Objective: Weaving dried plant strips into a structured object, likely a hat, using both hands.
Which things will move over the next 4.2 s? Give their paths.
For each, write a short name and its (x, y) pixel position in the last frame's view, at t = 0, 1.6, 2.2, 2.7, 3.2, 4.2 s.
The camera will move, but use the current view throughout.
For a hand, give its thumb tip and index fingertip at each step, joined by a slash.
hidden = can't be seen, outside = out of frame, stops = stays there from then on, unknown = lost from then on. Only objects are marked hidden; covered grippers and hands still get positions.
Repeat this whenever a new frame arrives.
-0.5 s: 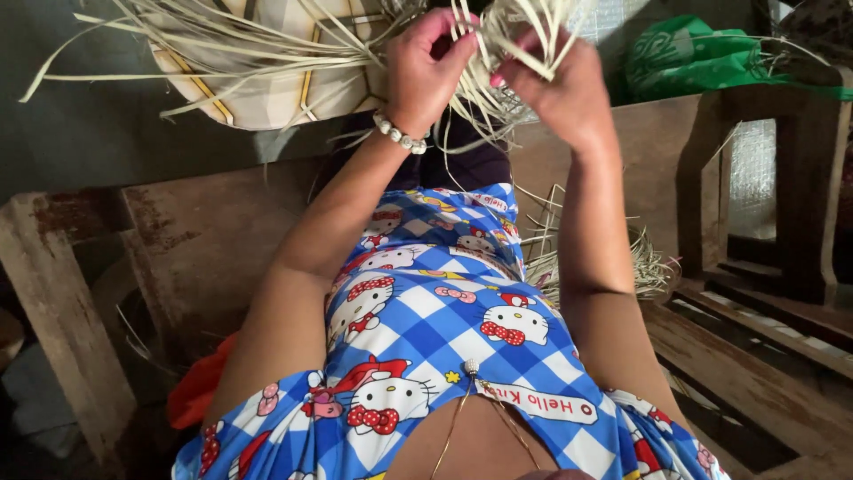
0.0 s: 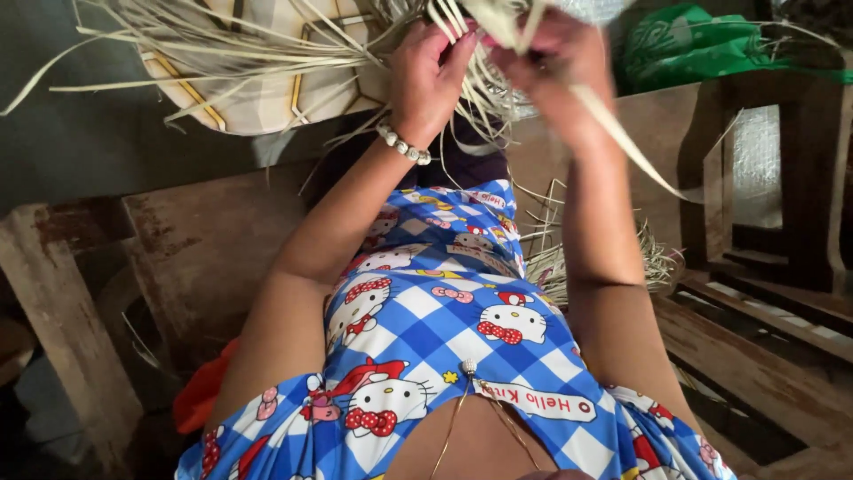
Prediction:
partly woven straw hat with loose strips: (485, 43) (486, 36) (480, 29) (489, 41) (488, 43) (504, 27)
left hand: (472, 34)/(472, 29) (474, 25)/(473, 20) (472, 27)/(467, 24) (481, 45)/(478, 26) (484, 47)/(481, 35) (473, 56)/(489, 45)
right hand: (500, 48)/(497, 43) (524, 18)/outside (491, 14)/outside unknown

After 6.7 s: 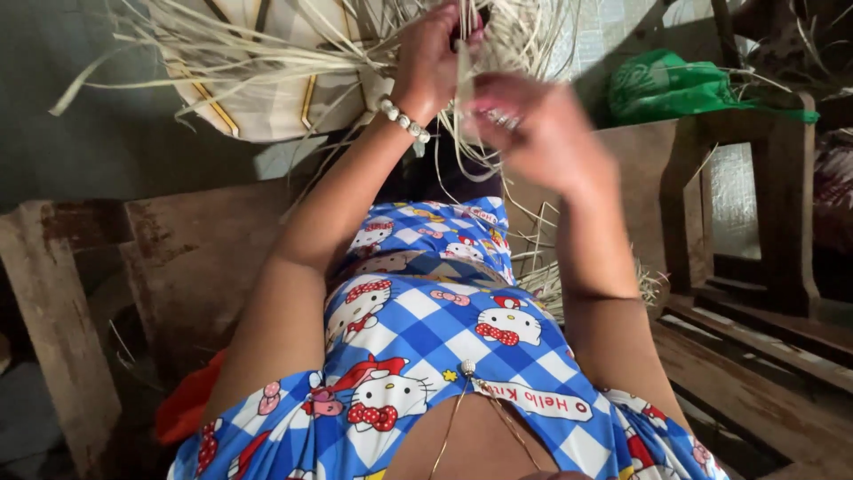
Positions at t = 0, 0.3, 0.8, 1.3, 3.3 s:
partly woven straw hat with loose strips: (501, 40) (499, 55) (497, 51) (479, 62) (471, 46)
right hand: (479, 118)/(467, 117) (486, 230)/(479, 227) (465, 91)/(483, 101) (514, 50)/(521, 35) (486, 22)/(485, 28)

